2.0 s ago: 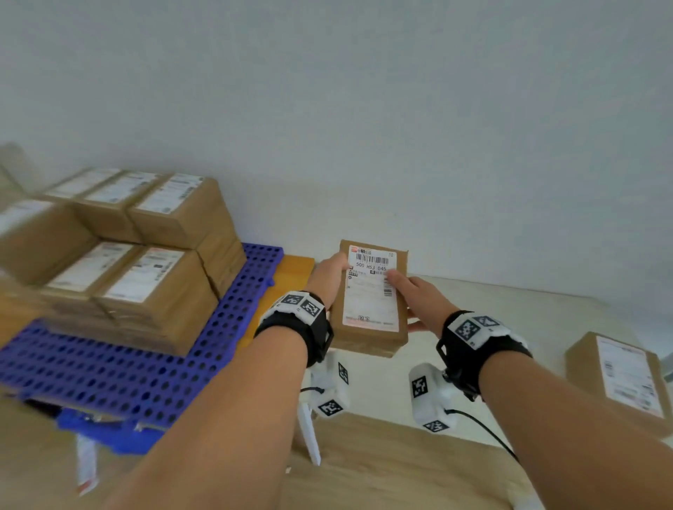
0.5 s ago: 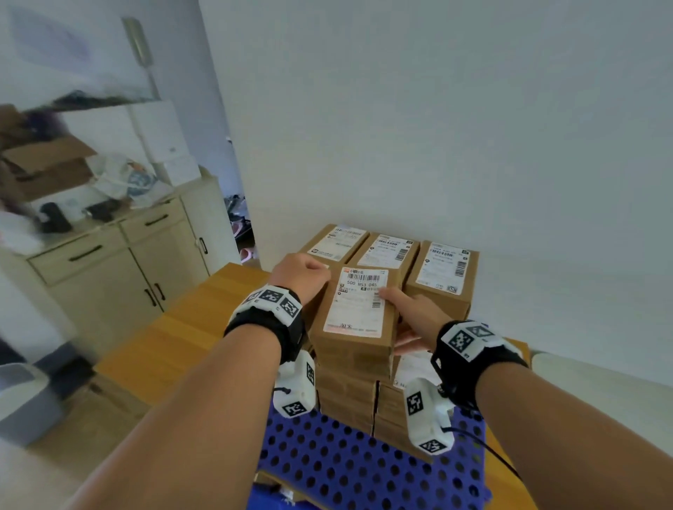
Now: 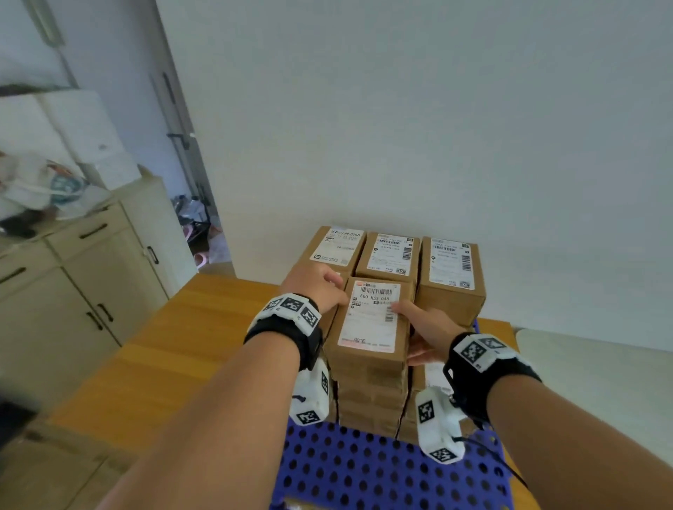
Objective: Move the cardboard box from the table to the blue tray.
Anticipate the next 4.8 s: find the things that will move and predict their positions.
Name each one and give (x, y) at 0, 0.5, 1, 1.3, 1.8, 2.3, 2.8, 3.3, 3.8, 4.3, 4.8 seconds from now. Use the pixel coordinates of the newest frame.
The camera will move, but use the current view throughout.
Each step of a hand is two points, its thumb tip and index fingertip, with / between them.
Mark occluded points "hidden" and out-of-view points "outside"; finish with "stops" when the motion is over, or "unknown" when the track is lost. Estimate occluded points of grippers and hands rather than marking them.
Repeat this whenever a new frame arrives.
cardboard box with white shipping label: (370, 330) (375, 330) (378, 329) (377, 329) (380, 326) (382, 324) (382, 324) (374, 321) stops
left hand: (350, 297)/(345, 282) (350, 299)/(345, 280) (356, 308)/(349, 280) (351, 311)/(352, 286) (348, 317)/(351, 291) (353, 315)/(353, 292) (317, 297)/(311, 276) (332, 282)/(331, 267) (545, 333)/(543, 303) outside outside
right hand: (388, 305)/(395, 324) (395, 309)/(398, 324) (388, 308)/(405, 321) (368, 344)/(408, 286) (383, 365)/(391, 307) (387, 359)/(395, 313) (391, 335)/(401, 315) (407, 316)/(417, 304) (597, 346)/(604, 322) outside outside

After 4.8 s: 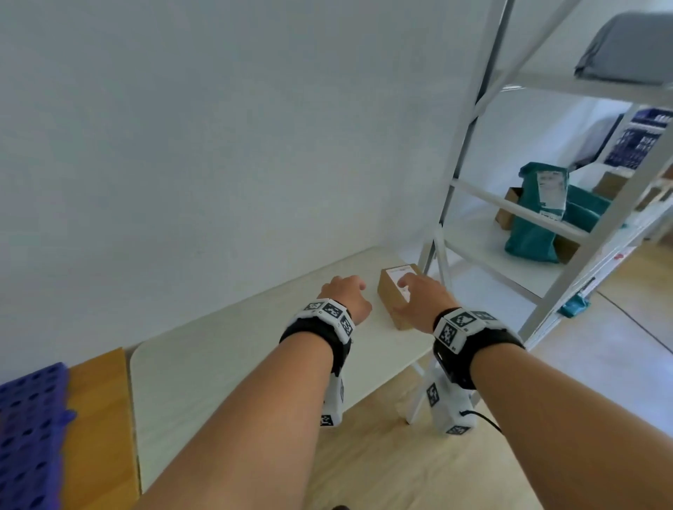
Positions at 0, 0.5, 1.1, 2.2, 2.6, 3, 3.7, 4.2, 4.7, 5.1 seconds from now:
cardboard box with white shipping label: (399, 293) (399, 293) (410, 293) (353, 297) (285, 291) (154, 380) outside outside outside outside
left hand: (363, 303)/(362, 285) (384, 261)/(381, 255) (391, 274)/(377, 270) (340, 273)/(335, 274) (259, 293)/(253, 316) (110, 368)/(101, 409) outside outside outside outside
right hand: (396, 300)/(400, 285) (415, 265)/(418, 257) (415, 279)/(421, 276) (353, 279)/(363, 290) (292, 269)/(304, 283) (168, 350)/(190, 365) outside outside outside outside

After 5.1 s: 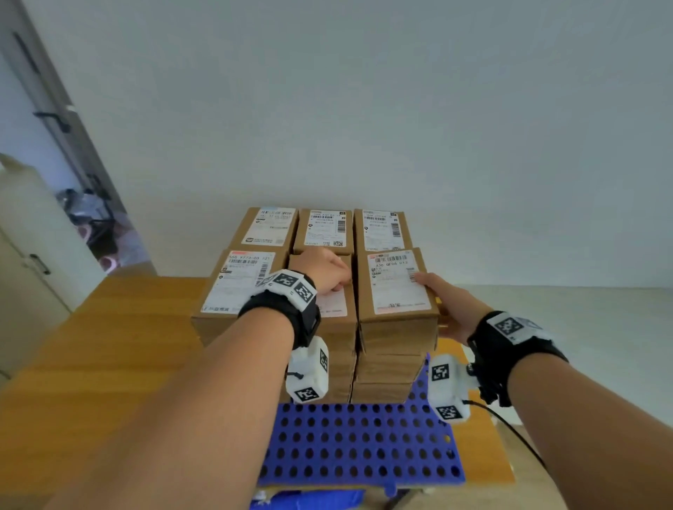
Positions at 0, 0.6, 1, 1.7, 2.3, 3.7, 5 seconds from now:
left hand: (350, 275)/(351, 274) (349, 276)/(351, 277) (347, 275)/(350, 274) (231, 254)/(240, 278) (243, 264)/(235, 279) (301, 302)/(296, 272) (316, 302)/(312, 271)
right hand: (410, 278)/(406, 299) (412, 278)/(410, 295) (406, 280)/(405, 295) (412, 270)/(403, 297) (411, 271)/(412, 293) (320, 314)/(326, 283) (339, 301)/(348, 273)

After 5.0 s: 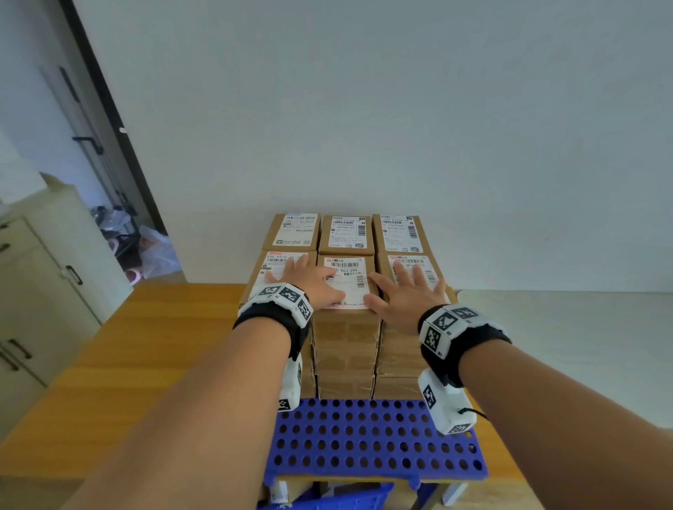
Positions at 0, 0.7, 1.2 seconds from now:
left hand: (343, 296)/(337, 270) (337, 253)/(330, 226) (341, 261)/(332, 235)
right hand: (364, 294)/(371, 270) (374, 243)/(380, 229) (359, 253)/(370, 241)

